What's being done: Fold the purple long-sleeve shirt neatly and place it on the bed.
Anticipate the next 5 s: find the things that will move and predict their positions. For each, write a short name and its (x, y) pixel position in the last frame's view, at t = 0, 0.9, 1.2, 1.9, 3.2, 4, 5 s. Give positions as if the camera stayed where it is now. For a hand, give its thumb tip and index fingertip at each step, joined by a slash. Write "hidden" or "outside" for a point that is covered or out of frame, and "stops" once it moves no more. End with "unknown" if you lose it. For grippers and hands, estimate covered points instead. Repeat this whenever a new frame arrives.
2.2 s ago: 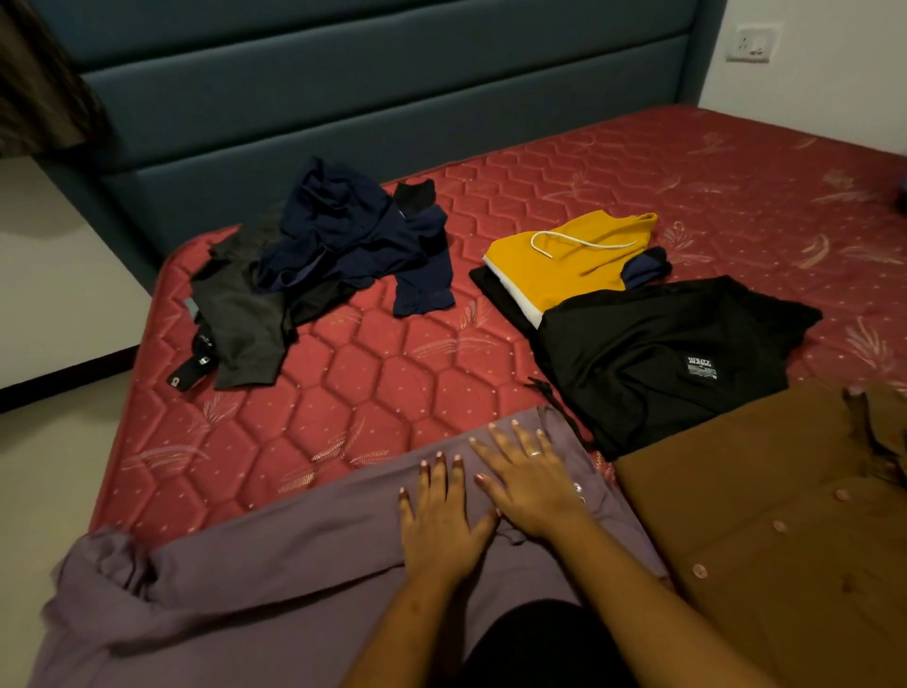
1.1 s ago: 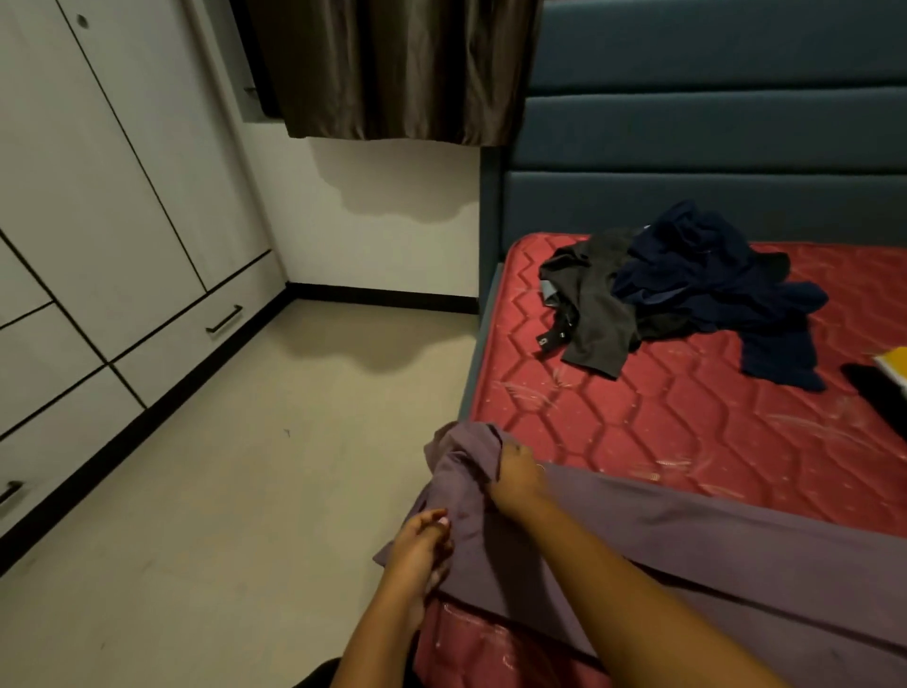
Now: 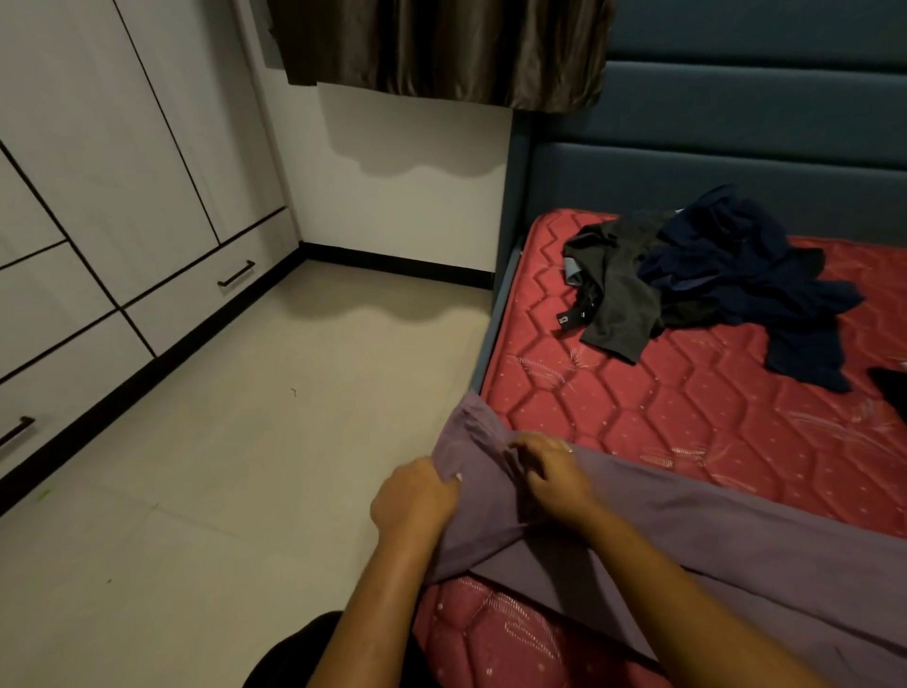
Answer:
purple long-sleeve shirt: (680, 560) (683, 556) (684, 583) (684, 583) (684, 583) (684, 583) (696, 552)
left hand: (458, 463)/(433, 465) (451, 419)/(436, 397) (570, 462)/(571, 435) (706, 531)/(696, 486) (584, 485)/(577, 441) (505, 407)/(496, 385) (420, 604)/(422, 548)
right hand: (532, 470)/(514, 444) (588, 432)/(593, 437) (577, 496)/(571, 469) (749, 535)/(733, 495) (582, 462)/(583, 435) (569, 453)/(569, 424) (459, 586)/(453, 539)

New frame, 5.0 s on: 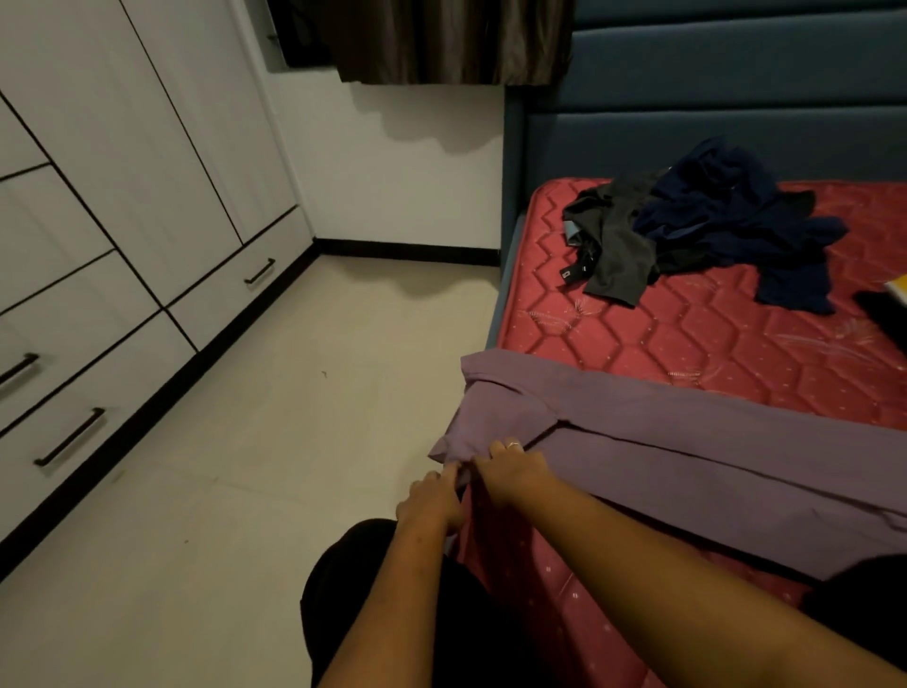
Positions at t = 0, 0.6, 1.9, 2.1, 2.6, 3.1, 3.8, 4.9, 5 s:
purple long-sleeve shirt: (694, 454) (688, 454) (688, 444) (688, 467) (727, 459) (711, 474) (714, 474) (720, 478) (724, 476)
left hand: (459, 505)/(457, 466) (458, 506)/(462, 478) (493, 410)/(504, 364) (587, 438)/(601, 424) (641, 508)/(643, 507) (639, 501)/(661, 471) (655, 495)/(652, 466) (673, 485)/(692, 458) (683, 503)/(696, 486)
right hand: (491, 486)/(483, 454) (477, 498)/(469, 471) (531, 422)/(514, 412) (669, 353)/(654, 347) (643, 432)/(667, 380) (796, 416)/(768, 432) (833, 423)/(885, 410) (820, 440)/(806, 434) (898, 439)/(875, 433)

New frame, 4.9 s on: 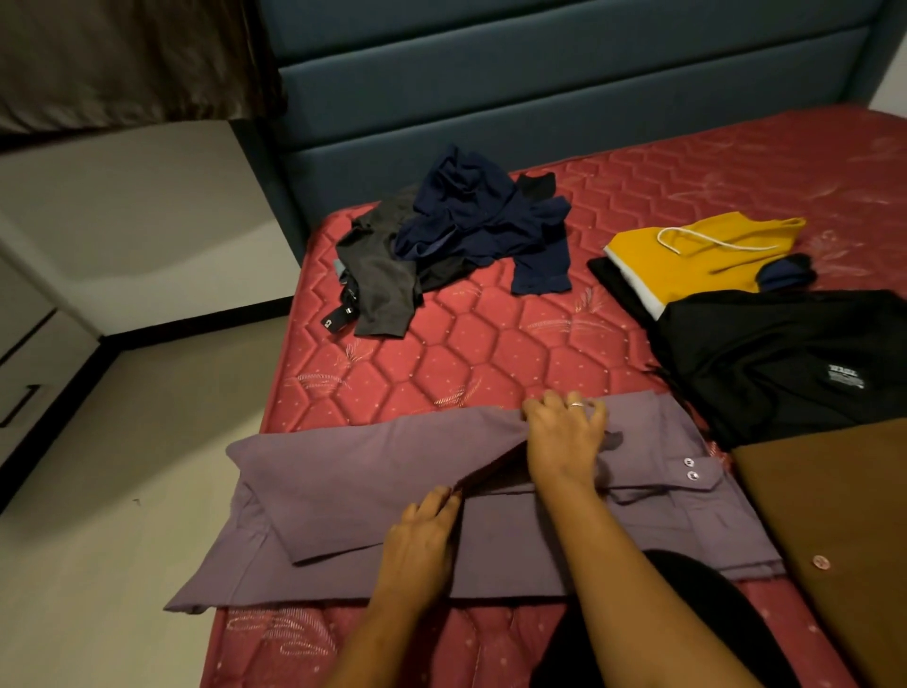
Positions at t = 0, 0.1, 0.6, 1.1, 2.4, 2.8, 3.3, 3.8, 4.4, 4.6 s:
purple long-sleeve shirt: (489, 504) (490, 501) (480, 488) (483, 490) (462, 517) (454, 502) (452, 508) (417, 508) (331, 516) (345, 517)
left hand: (438, 537)/(456, 496) (444, 557)/(463, 527) (502, 584)/(524, 545) (515, 566)/(532, 535) (505, 455)/(488, 421) (543, 516)/(525, 487) (550, 515)/(527, 463) (388, 457)/(402, 446) (286, 473)/(308, 487) (335, 492)/(326, 457)
right hand: (545, 440)/(534, 437) (598, 419)/(587, 414) (592, 434)/(626, 407) (613, 441)/(595, 405) (533, 425)/(547, 397) (593, 425)/(665, 404) (595, 431)/(679, 411) (499, 404)/(546, 352) (359, 491)/(363, 451) (353, 515)/(362, 477)

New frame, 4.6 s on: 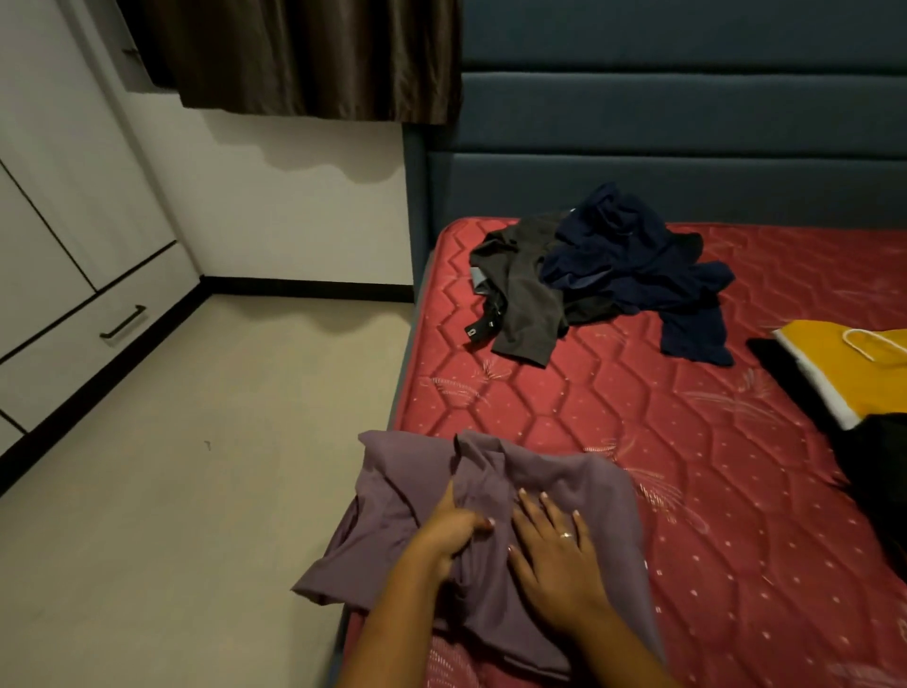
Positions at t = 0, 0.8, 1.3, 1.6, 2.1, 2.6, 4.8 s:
purple long-sleeve shirt: (489, 550) (461, 525) (470, 518) (464, 516) (461, 514) (452, 532) (647, 566)
left hand: (491, 523)/(473, 478) (389, 497)/(375, 468) (348, 499)/(356, 514) (330, 499)/(332, 494) (313, 500)/(321, 488) (402, 492)/(390, 471) (541, 570)/(516, 538)
right hand: (505, 554)/(507, 511) (374, 555)/(363, 485) (386, 551)/(364, 489) (383, 552)/(352, 497) (377, 541)/(349, 479) (404, 525)/(397, 505) (536, 528)/(524, 489)

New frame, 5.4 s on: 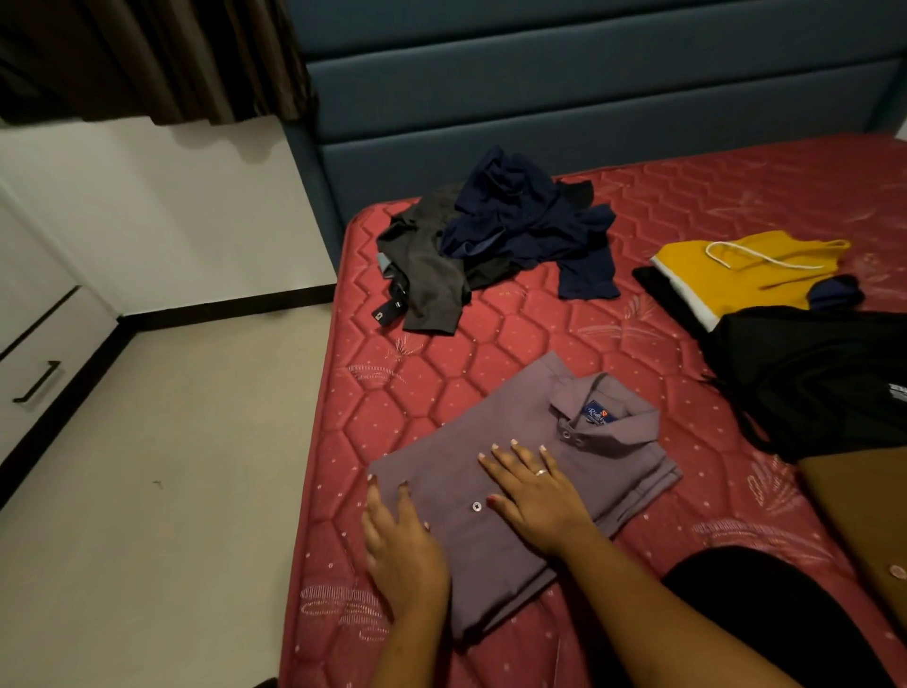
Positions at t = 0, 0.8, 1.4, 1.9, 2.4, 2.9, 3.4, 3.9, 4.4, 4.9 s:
purple long-sleeve shirt: (503, 489) (503, 489) (503, 489) (503, 489) (503, 489) (513, 474) (515, 468) (514, 470) (514, 467) (508, 472)
left hand: (418, 528)/(414, 492) (478, 470)/(450, 468) (453, 515)/(436, 482) (495, 547)/(472, 497) (515, 628)/(472, 531) (553, 474)/(549, 468) (582, 440)/(572, 441) (584, 415)/(568, 417) (550, 425)/(558, 427) (553, 427)/(558, 422)
right hand: (489, 500)/(489, 478) (484, 452)/(473, 421) (449, 506)/(442, 484) (509, 480)/(518, 447) (590, 427)/(570, 397) (591, 442)/(581, 427) (583, 449)/(594, 440) (592, 444)/(593, 427) (585, 434)/(564, 411) (583, 439)/(566, 419)

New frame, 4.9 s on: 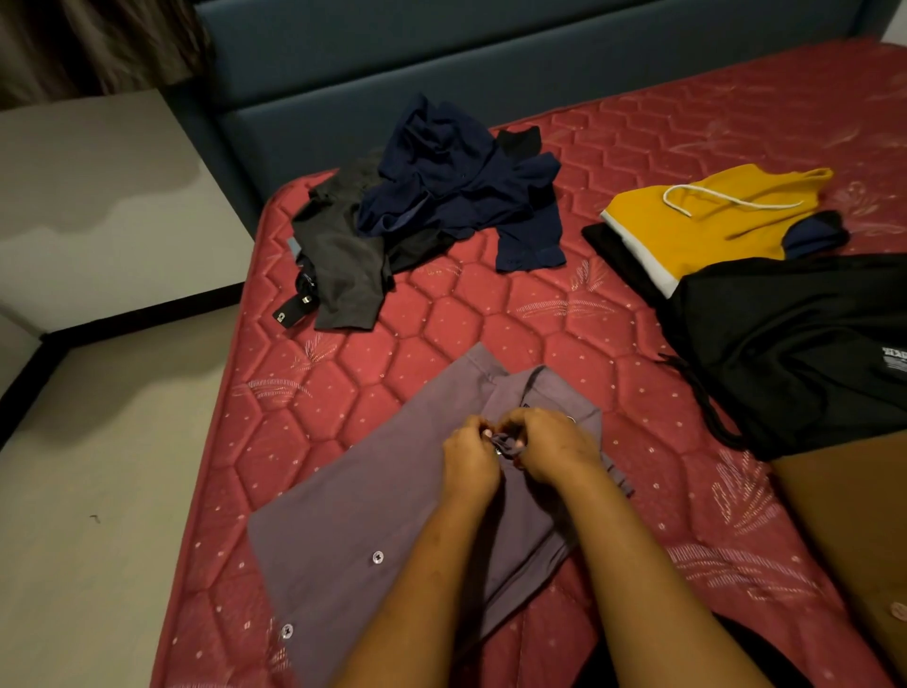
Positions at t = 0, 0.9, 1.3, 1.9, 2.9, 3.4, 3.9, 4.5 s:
purple long-sleeve shirt: (418, 511) (421, 513) (423, 512) (424, 513) (409, 546) (427, 540) outside outside
left hand: (482, 439)/(489, 431) (490, 441)/(492, 444) (497, 462)/(497, 449) (503, 455)/(495, 432) (329, 584)/(281, 555) (341, 555)/(315, 511) (686, 453)/(639, 380) outside/(876, 519)
right hand: (516, 452)/(497, 427) (505, 431)/(516, 409) (518, 428)/(518, 398) (526, 447)/(545, 434) (509, 459)/(582, 436) (547, 439)/(583, 385) outside outside

